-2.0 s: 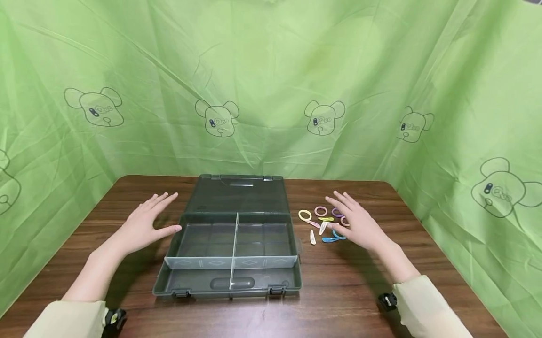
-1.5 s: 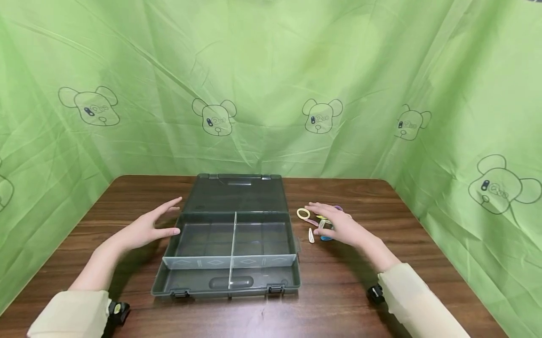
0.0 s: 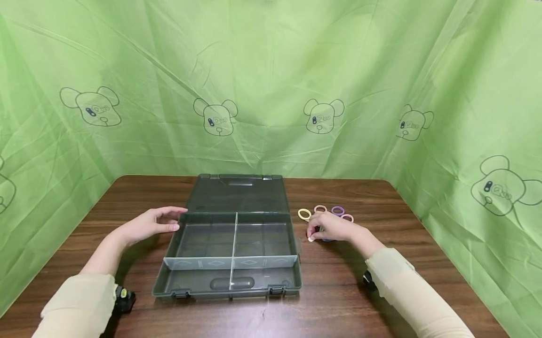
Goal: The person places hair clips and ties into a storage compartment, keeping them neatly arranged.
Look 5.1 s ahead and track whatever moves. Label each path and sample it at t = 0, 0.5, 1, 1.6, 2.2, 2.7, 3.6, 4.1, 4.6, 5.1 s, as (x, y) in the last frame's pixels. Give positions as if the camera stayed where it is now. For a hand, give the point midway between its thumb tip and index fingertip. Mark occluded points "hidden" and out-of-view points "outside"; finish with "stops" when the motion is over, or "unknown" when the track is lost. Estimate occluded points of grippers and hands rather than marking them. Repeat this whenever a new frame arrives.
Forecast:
white hair clip: (311, 238) (311, 238) (312, 240) (311, 236) (300, 227) (283, 225) (253, 245) (250, 248) (247, 253) (247, 255)
right hand: (310, 241) (311, 241) (312, 242) (310, 238) (300, 227) (280, 226) (247, 246) (245, 250) (242, 255) (243, 257)

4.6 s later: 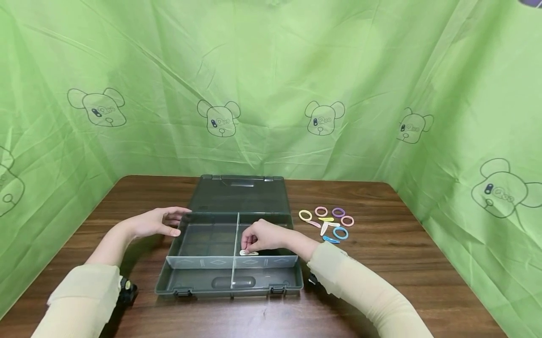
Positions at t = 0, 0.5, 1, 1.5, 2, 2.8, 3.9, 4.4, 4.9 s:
right hand: (243, 254) (244, 256) (247, 251) (257, 243) (274, 237) (306, 233) (325, 241) stops

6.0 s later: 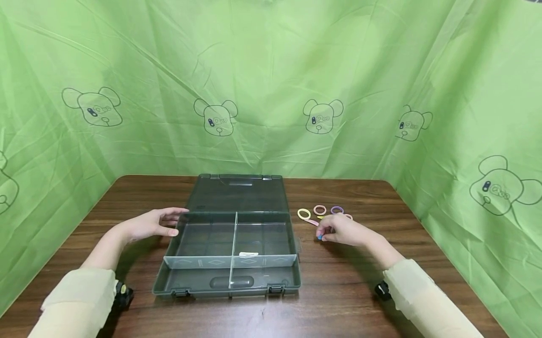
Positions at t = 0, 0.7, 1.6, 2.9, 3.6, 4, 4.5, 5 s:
blue hair clip: (320, 238) (312, 232) (280, 229) (253, 241) (250, 246) stops
right hand: (320, 241) (310, 235) (278, 230) (247, 241) (244, 247) (242, 248) (242, 247) (252, 240)

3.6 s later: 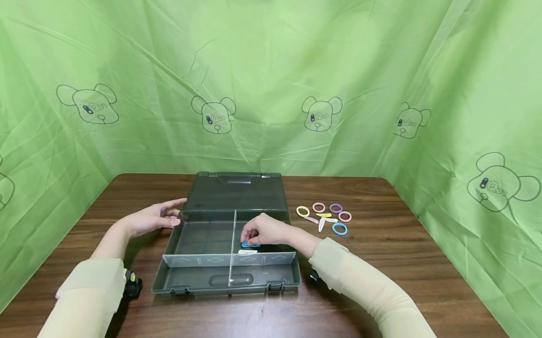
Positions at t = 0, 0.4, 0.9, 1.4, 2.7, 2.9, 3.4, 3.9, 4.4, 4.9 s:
right hand: (243, 246) (241, 246) (241, 245) (251, 238) (297, 217) (304, 218) (321, 220) (319, 224) stops

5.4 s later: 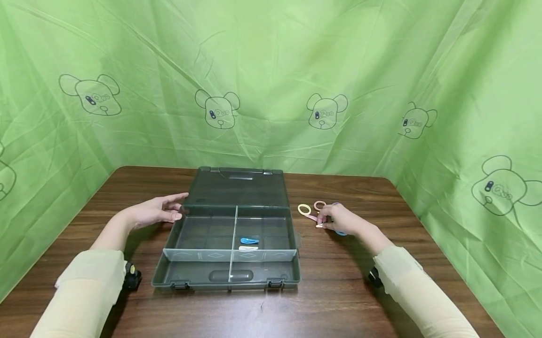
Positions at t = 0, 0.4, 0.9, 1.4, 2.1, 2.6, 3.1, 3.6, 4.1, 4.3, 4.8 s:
cream hair clip: (320, 225) (320, 227) (319, 226) (316, 220) (306, 216) (289, 225) (270, 230) (257, 230) (252, 232) stops
right hand: (320, 227) (320, 229) (320, 228) (317, 222) (308, 219) (291, 227) (271, 231) (257, 231) (252, 233) stops

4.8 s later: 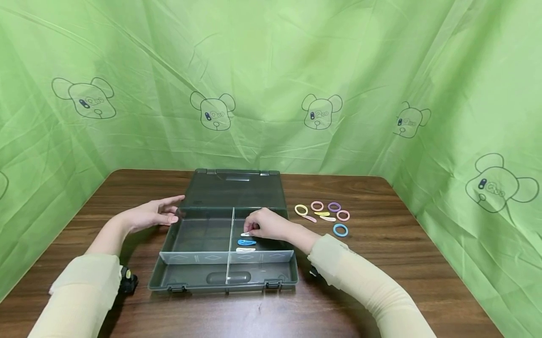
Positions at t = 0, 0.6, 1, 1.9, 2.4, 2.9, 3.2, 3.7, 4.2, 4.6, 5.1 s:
right hand: (245, 235) (244, 234) (245, 234) (266, 227) (286, 223) (300, 219) (307, 216) (308, 218) stops

